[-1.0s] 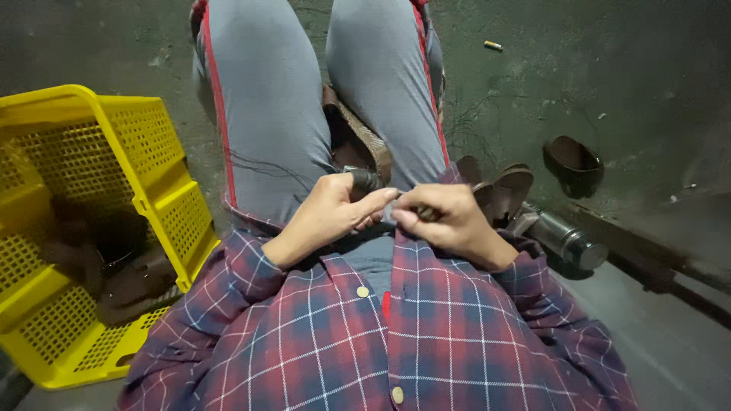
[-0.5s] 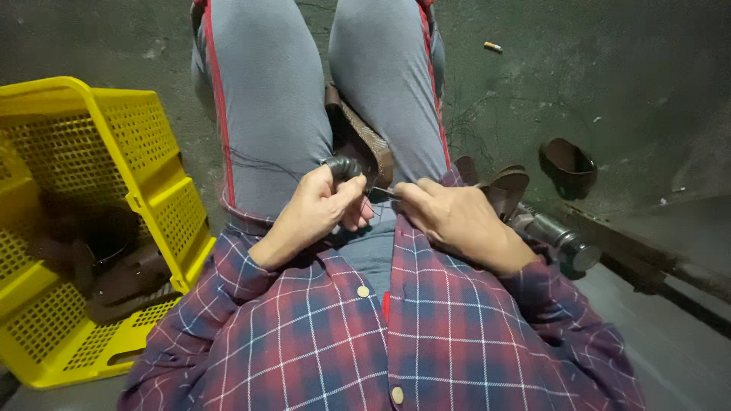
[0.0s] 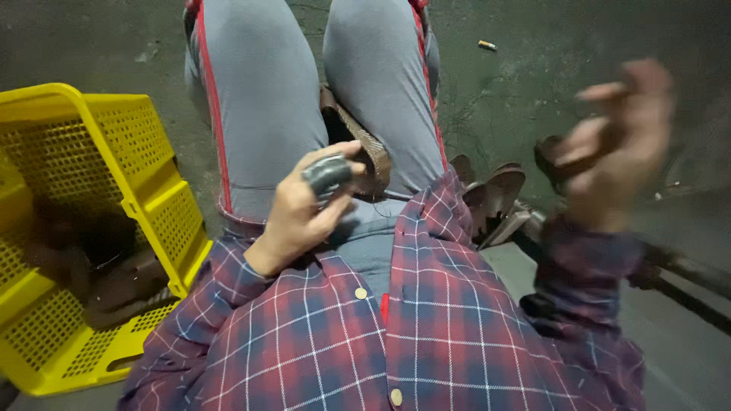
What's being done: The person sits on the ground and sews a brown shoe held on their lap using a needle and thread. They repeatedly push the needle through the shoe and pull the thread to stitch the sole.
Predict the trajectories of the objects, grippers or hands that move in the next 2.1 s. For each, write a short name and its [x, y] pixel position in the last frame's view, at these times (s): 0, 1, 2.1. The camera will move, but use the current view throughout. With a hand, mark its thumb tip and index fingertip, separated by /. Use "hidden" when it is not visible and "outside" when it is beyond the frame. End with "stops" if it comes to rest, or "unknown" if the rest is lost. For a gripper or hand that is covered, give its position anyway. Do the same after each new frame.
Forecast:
wooden-handled sewing awl: [614, 128] [419, 176] hidden
thin black thread: [378, 209] [365, 187] [357, 190]
left hand: [351, 185]/[358, 169] [294, 202]/[296, 204] [104, 126]/[111, 136]
right hand: [626, 115]/[621, 75] [394, 196]/[392, 191] [424, 190]/[406, 157]

